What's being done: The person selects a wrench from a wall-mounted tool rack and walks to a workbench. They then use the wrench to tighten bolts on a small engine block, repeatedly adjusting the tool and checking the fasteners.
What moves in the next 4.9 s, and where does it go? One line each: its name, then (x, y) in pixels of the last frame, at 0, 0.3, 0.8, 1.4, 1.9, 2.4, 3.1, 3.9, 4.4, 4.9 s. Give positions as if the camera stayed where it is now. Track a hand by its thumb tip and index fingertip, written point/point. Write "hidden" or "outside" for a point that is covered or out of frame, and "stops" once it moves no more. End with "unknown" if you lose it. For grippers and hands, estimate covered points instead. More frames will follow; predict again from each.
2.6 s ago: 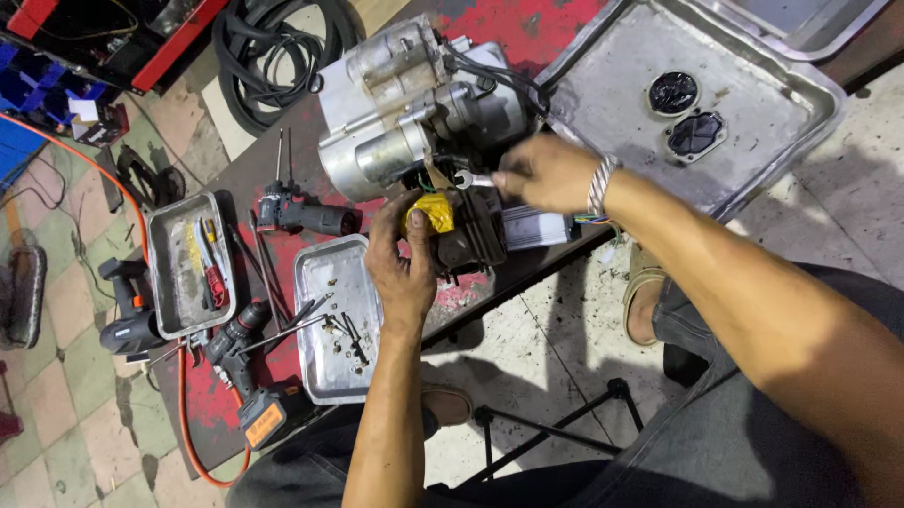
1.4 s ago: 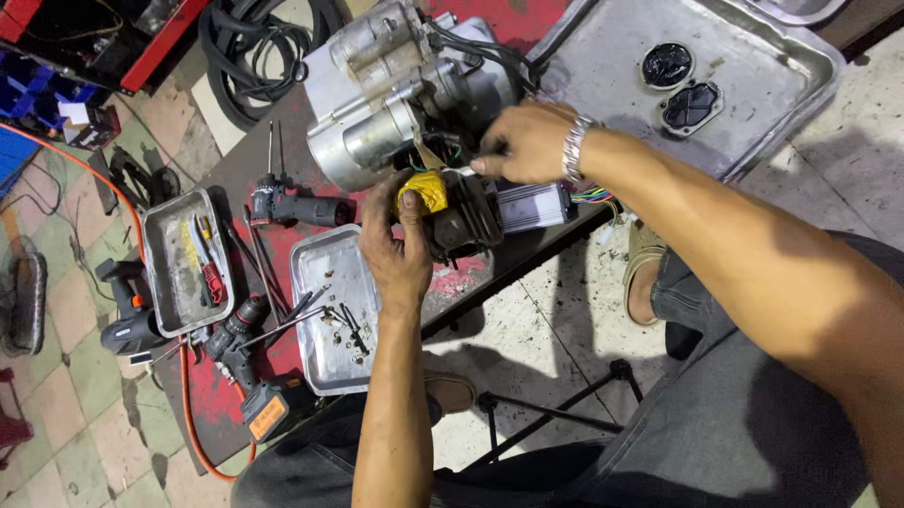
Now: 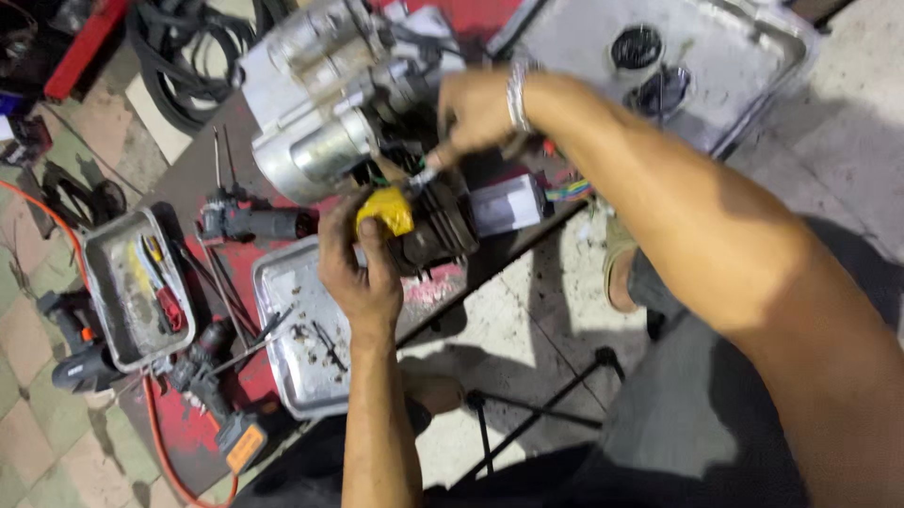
silver combination wrench: (452, 158) (453, 154) (453, 209) (463, 172) (442, 259) (452, 168) (471, 240) (467, 144) (474, 222) (471, 259)
left hand: (369, 216)/(365, 193) (372, 210)/(364, 188) (369, 215)/(363, 192) (370, 210)/(363, 189) (366, 211)/(360, 189) (370, 215)/(367, 193) (371, 218)/(367, 196) (389, 226)/(379, 199) stops
right hand: (439, 172)/(458, 161) (450, 162)/(475, 155) (445, 213)/(462, 205) (444, 182)/(470, 171) (422, 230)/(439, 240) (439, 176)/(453, 154) (448, 221)/(464, 213) (455, 166)/(472, 139) (462, 219)/(476, 217) (455, 239)/(469, 239)

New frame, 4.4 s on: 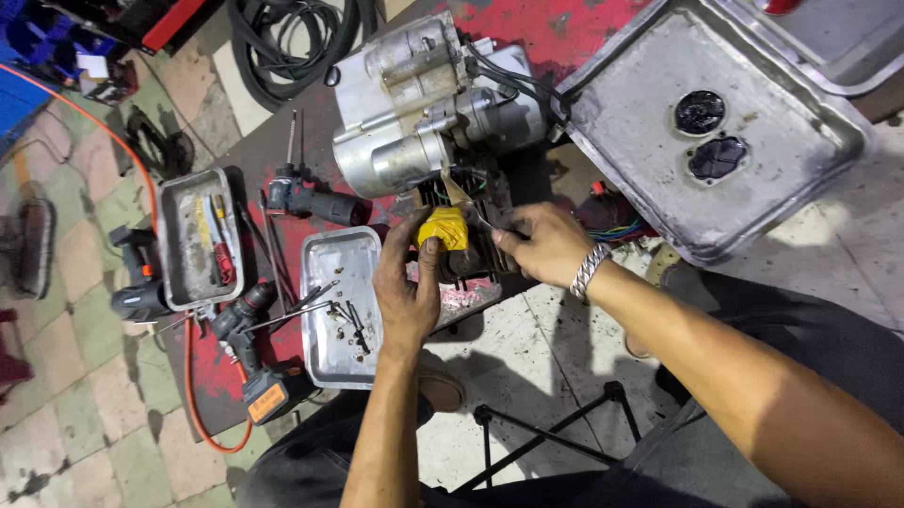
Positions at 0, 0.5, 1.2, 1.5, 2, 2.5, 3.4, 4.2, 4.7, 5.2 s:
silver combination wrench: (504, 238) (496, 271) (492, 161) (506, 189) (509, 208) (491, 210) (507, 206) (499, 216) (496, 147) (507, 201)
left hand: (433, 239)/(423, 211) (432, 237)/(423, 213) (461, 225)/(431, 184) (434, 165)/(412, 165) (443, 148)/(422, 168) (430, 202)/(420, 192) (432, 205)/(421, 194) (436, 199)/(426, 190) stops
right hand: (495, 235)/(506, 233) (484, 251)/(496, 252) (490, 175)/(510, 143) (499, 196)/(526, 176) (501, 216)/(514, 205) (495, 213)/(504, 210) (499, 210)/(514, 203) (497, 218)/(512, 211) (498, 152)/(511, 126) (505, 203)/(518, 189)

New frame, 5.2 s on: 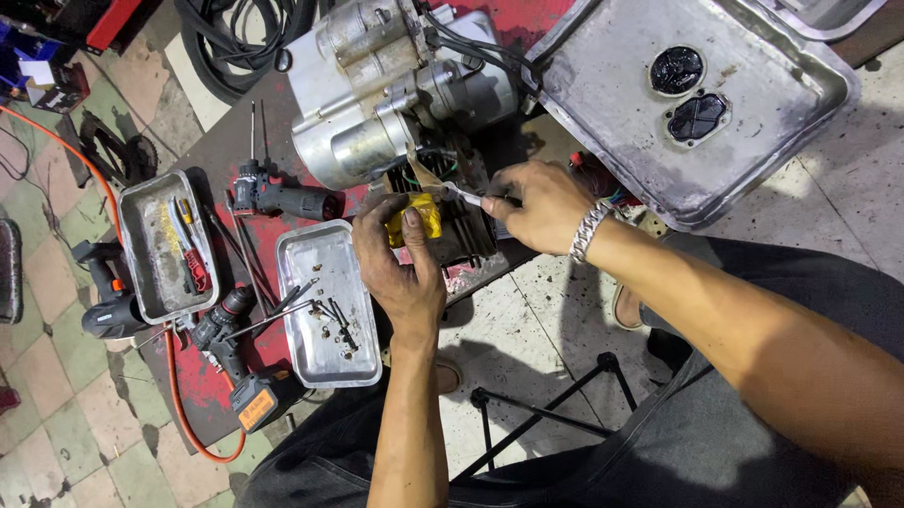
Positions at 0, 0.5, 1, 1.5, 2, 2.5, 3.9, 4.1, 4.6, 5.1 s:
silver combination wrench: (489, 205) (488, 208) (481, 216) (466, 141) (475, 201) (398, 193) (424, 182) (426, 169) (455, 196) (473, 207)
left hand: (410, 211)/(400, 200) (412, 207)/(402, 197) (415, 210)/(406, 199) (414, 207)/(394, 190) (500, 230)/(499, 204) (389, 203)/(400, 216) (417, 186)/(422, 195) (421, 172)/(422, 188) (448, 205)/(474, 215) (474, 215)/(505, 226)
right hand: (486, 208)/(500, 191) (488, 208)/(504, 190) (472, 218)/(487, 207) (468, 148)/(473, 113) (469, 201)/(480, 185) (477, 197)/(477, 125) (495, 178)/(502, 131) (495, 175)/(503, 127) (495, 170)/(503, 128) (479, 190)/(500, 151)

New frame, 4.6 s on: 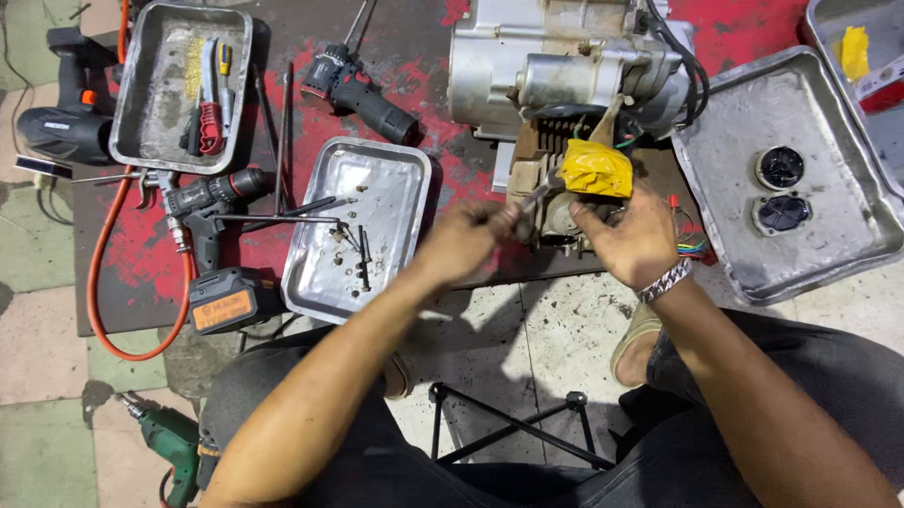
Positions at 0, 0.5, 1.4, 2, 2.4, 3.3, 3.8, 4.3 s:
silver combination wrench: (523, 207) (542, 224) (594, 228) (602, 228) (608, 227) (612, 235) (611, 232) (603, 232)
left hand: (518, 210)/(521, 232) (543, 230)/(555, 254) (551, 175)/(556, 152) (559, 173)/(549, 147) (552, 175)/(554, 154) (550, 180)/(555, 154) (554, 177)/(539, 166) (550, 180)/(551, 156)
right hand: (574, 207)/(594, 184) (573, 212)/(595, 196) (608, 179)/(601, 189) (606, 181)/(598, 184) (620, 174)/(602, 192) (621, 184)/(599, 200) (617, 178)/(601, 193) (610, 189)/(596, 198)

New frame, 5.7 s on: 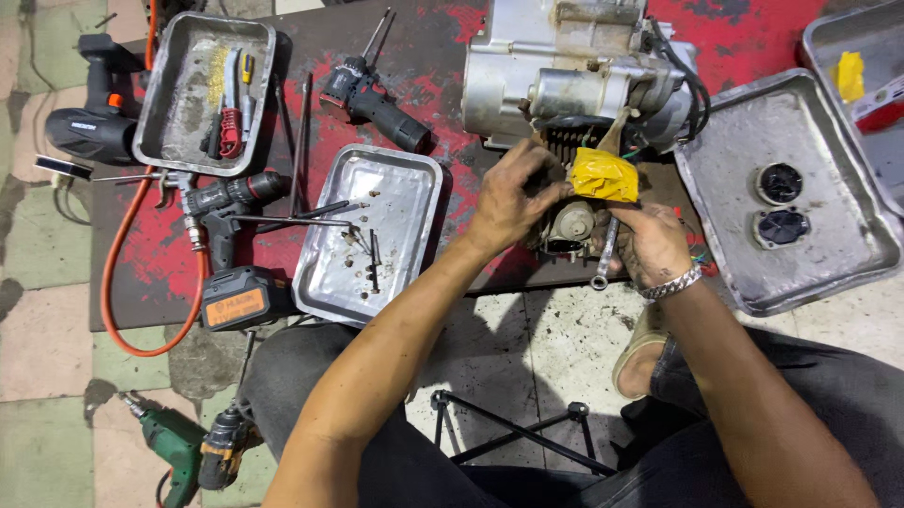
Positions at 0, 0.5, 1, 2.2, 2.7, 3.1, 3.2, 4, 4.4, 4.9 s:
silver combination wrench: (609, 244) (608, 244) (607, 246) (506, 179) (519, 194) (547, 228) (541, 225) (510, 163) (536, 216) (547, 210)
left hand: (566, 189)/(558, 156) (564, 191)/(555, 173) (561, 194)/(566, 167) (478, 155)/(482, 172) (497, 191)/(485, 218) (545, 261)/(548, 272) (530, 253)/(532, 262) (490, 149)/(476, 145) (530, 229)/(519, 253) (538, 249)/(537, 258)
right hand: (613, 202)/(602, 209) (612, 205)/(601, 211) (613, 209)/(601, 212) (591, 204)/(624, 169) (573, 188)/(607, 160) (571, 200)/(596, 165) (572, 200)/(595, 165) (563, 189)/(595, 149) (567, 185)/(597, 140) (569, 192)/(594, 145)

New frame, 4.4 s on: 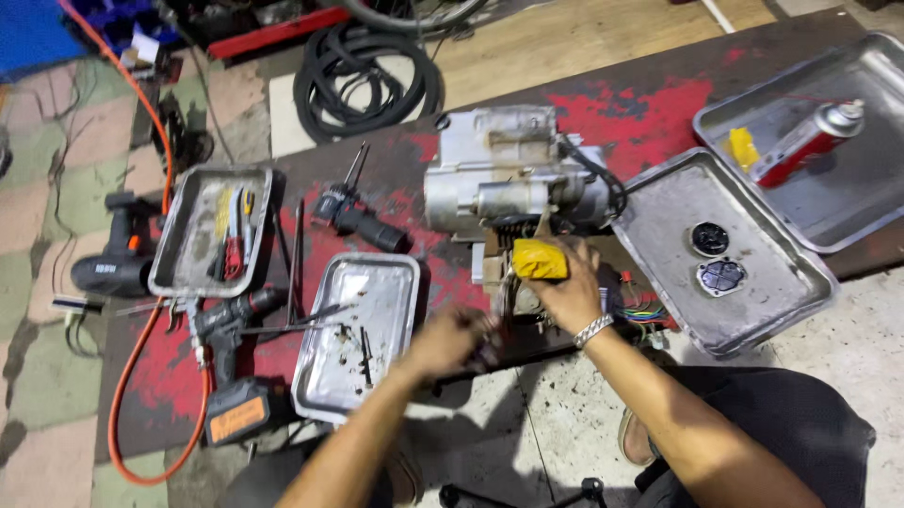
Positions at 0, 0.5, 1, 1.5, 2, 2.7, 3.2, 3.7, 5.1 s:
silver combination wrench: (500, 306) (506, 300) (499, 304) (474, 273) (456, 286) (502, 291) (479, 278) (480, 266) (493, 229)
left hand: (495, 316)/(492, 338) (502, 331)/(506, 341) (497, 333)/(495, 343) (458, 272)/(452, 263) (446, 294)/(451, 298) (496, 306)/(486, 297) (477, 280)/(468, 286) (488, 272)/(474, 275) (497, 221)/(458, 195)

